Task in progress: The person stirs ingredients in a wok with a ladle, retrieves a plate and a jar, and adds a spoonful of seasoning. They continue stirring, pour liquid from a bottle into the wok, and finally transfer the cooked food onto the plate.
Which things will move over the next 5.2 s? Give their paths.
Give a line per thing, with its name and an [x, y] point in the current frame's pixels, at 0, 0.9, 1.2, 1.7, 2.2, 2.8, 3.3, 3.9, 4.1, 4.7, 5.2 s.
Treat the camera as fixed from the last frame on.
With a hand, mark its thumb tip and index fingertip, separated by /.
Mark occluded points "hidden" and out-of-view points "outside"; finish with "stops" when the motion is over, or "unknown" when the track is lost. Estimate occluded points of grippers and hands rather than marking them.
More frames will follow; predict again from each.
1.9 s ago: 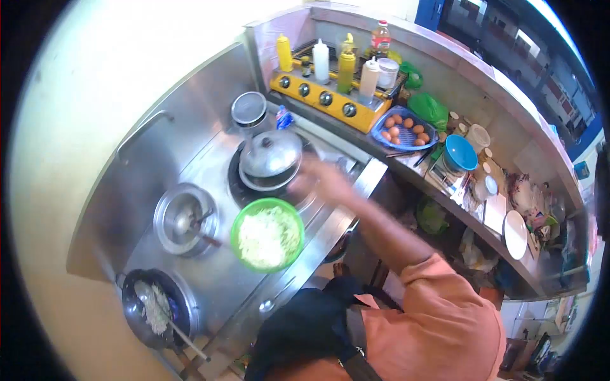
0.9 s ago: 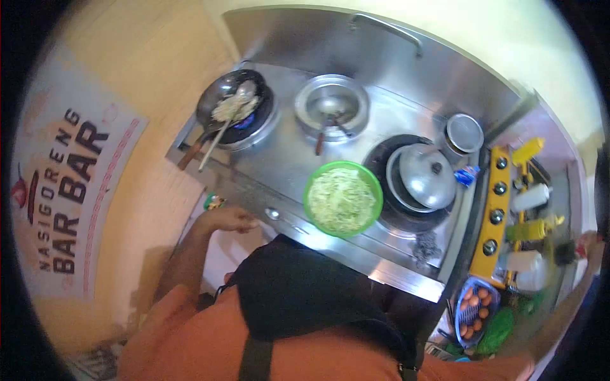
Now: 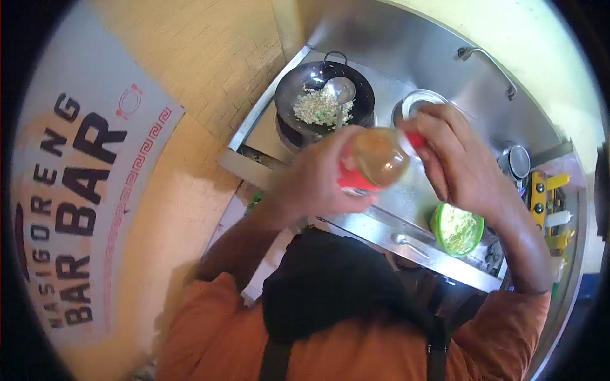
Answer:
dark sauce bottle with red label: [372, 162] [263, 91] [267, 97] [272, 98] [273, 100] [275, 101] [276, 100] [276, 99] [284, 87] [462, 171] [538, 312]
red bottle cap: [416, 140] [342, 50] [355, 89] [378, 140] [380, 137] [381, 135] [378, 131] [375, 126] [376, 123] [487, 178] hidden
left hand: [368, 201]/[366, 139] [281, 100]/[289, 92] [284, 102]/[289, 99] [289, 100]/[290, 99] [289, 103]/[290, 103] [291, 103]/[292, 105] [291, 102]/[291, 103] [291, 99]/[292, 99] [293, 92]/[295, 83] [399, 176]/[426, 134] [486, 299]/[503, 282]
right hand: [413, 150]/[413, 129] [361, 75]/[363, 66] [394, 174]/[400, 170] [394, 214]/[400, 204] stops

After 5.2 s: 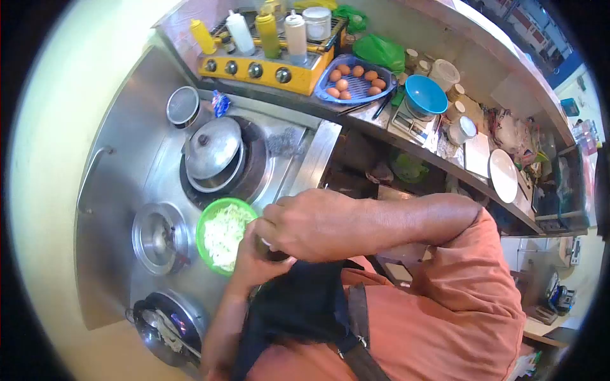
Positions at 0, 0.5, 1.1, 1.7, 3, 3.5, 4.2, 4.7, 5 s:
dark sauce bottle with red label: [269, 251] [355, 163] [367, 115] [387, 24] outside stops
red bottle cap: hidden hidden [380, 89] [389, 4] outside stops
black wok with wooden handle: [162, 331] [162, 331] [162, 331] [162, 331] [162, 331] [162, 335] [164, 343] [162, 340] [167, 357]
long metal ladle: [173, 335] [173, 335] [173, 335] [173, 335] [173, 335] [173, 362] outside [165, 370] outside
left hand: [291, 258]/[270, 219] [363, 179]/[361, 144] [380, 134]/[373, 103] [383, 45]/[369, 19] [251, 380]/[258, 374] [208, 379]/[212, 375] [202, 378]/[203, 378] [205, 373]/[207, 372] outside
right hand: [292, 241]/[276, 227] [370, 150]/[368, 146] [386, 104]/[382, 92] [372, 27]/[377, 18] [202, 220]/[204, 222] [199, 354]/[191, 347] outside/[180, 375] [189, 358]/[172, 351] [200, 366]/[186, 362]

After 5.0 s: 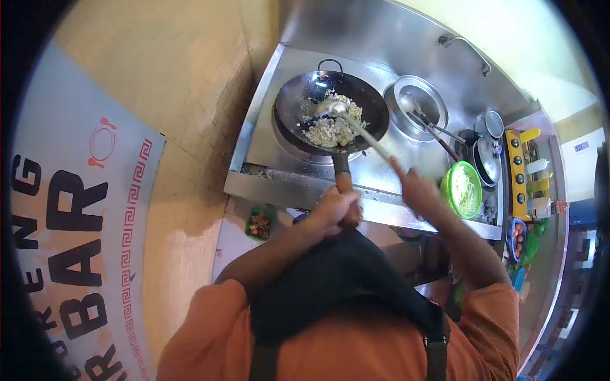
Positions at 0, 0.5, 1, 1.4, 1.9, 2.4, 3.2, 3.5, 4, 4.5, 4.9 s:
black wok with wooden handle: [332, 111] [326, 102] [328, 106] [328, 103] [327, 97] stops
long metal ladle: [370, 141] [378, 127] [372, 149] [400, 134] [355, 120] [356, 130] [376, 150] [400, 147] [382, 145] [313, 128] [290, 178]
white squeeze bottle: [537, 167] [537, 167] [537, 167] [537, 167] [537, 167] [537, 167] [537, 167] [538, 167] [519, 135] [385, 116] [381, 118]
left hand: [359, 188]/[358, 193] [345, 177]/[341, 176] [346, 178]/[343, 178] [345, 177]/[339, 174] [338, 179]/[333, 174] [338, 178]/[335, 174] [384, 157]/[383, 165] [409, 156]/[402, 169] [388, 153]/[387, 161] [325, 144]/[317, 151] [286, 203]/[282, 205]
right hand: [407, 183]/[395, 160] [409, 163]/[402, 141] [407, 192]/[396, 166] [441, 168]/[420, 144] [373, 148]/[369, 128] [375, 158]/[371, 138] [528, 165]/[532, 172] [524, 159]/[530, 162] [513, 144]/[519, 136] [398, 116]/[389, 110] [399, 118]/[389, 106]

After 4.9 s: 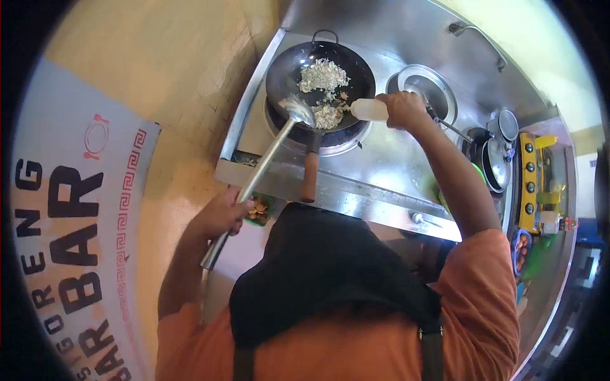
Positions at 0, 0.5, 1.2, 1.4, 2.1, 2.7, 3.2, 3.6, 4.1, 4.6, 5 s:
long metal ladle: [258, 173] [246, 111] [246, 128] [261, 129] [342, 125] [374, 139] [357, 151] [344, 108] [339, 114] [380, 125] [368, 112]
white squeeze bottle: [371, 110] [375, 111] [379, 95] [393, 119] [423, 159] stops
left hand: [253, 199]/[250, 201] [249, 129]/[245, 131] [246, 155]/[246, 153] [263, 154]/[264, 155] [357, 141]/[354, 145] [300, 218]/[307, 218] [306, 197]/[309, 198] [303, 200]/[309, 203] [293, 198]/[299, 208] [331, 182]/[326, 187] [323, 178]/[318, 182]
right hand: [392, 110]/[381, 96] [398, 122]/[386, 103] [395, 111]/[392, 87] [387, 141]/[405, 120] [368, 191]/[389, 162] [406, 179]/[401, 152] [393, 201]/[393, 177] [358, 156]/[361, 131] [363, 159]/[359, 135] [439, 174]/[416, 140] [388, 158]/[388, 130]

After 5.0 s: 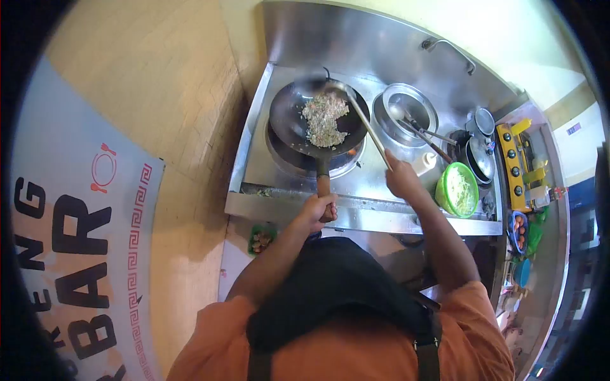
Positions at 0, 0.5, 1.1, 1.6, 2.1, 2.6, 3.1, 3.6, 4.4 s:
black wok with wooden handle: [319, 117] [322, 127] [318, 115] [318, 122] [317, 135] [319, 119] stops
long metal ladle: [370, 131] [369, 149] [353, 135] [360, 167] [368, 162] [377, 143] [351, 157] [378, 139] [354, 131]
left hand: [337, 195]/[334, 200] [350, 203]/[346, 209] [330, 195]/[326, 197] [329, 197]/[325, 201] [314, 212]/[312, 219] [319, 196]/[317, 196] [311, 188]/[309, 193] [326, 197]/[324, 198] [324, 194]/[321, 191]
right hand: [392, 169]/[388, 145] [413, 183]/[396, 160] [374, 166]/[369, 146] [391, 212]/[382, 182] [419, 203]/[398, 178] [419, 174]/[403, 153] [386, 194]/[375, 171] [417, 168]/[403, 150] [378, 159]/[372, 139]

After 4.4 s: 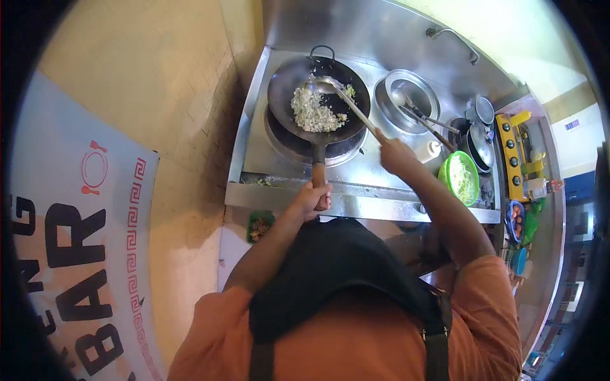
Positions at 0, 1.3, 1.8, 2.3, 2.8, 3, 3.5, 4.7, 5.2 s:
long metal ladle: [362, 118] [346, 146] [393, 130] [355, 114] [371, 128] [389, 130] [340, 116] [358, 131] [350, 141]
left hand: [331, 183]/[327, 180] [329, 183]/[327, 183] [339, 182]/[336, 184] [329, 183]/[323, 180] [345, 187]/[342, 185] [338, 182]/[334, 180] [328, 183]/[322, 180] [330, 185]/[324, 182] [325, 181]/[320, 181]
right hand: [387, 148]/[380, 127] [382, 183]/[369, 157] [444, 152]/[422, 134] [376, 149]/[371, 128] [414, 160]/[399, 137] [444, 161]/[420, 136] [367, 150]/[360, 128] [371, 141]/[365, 139] [382, 172]/[372, 151]

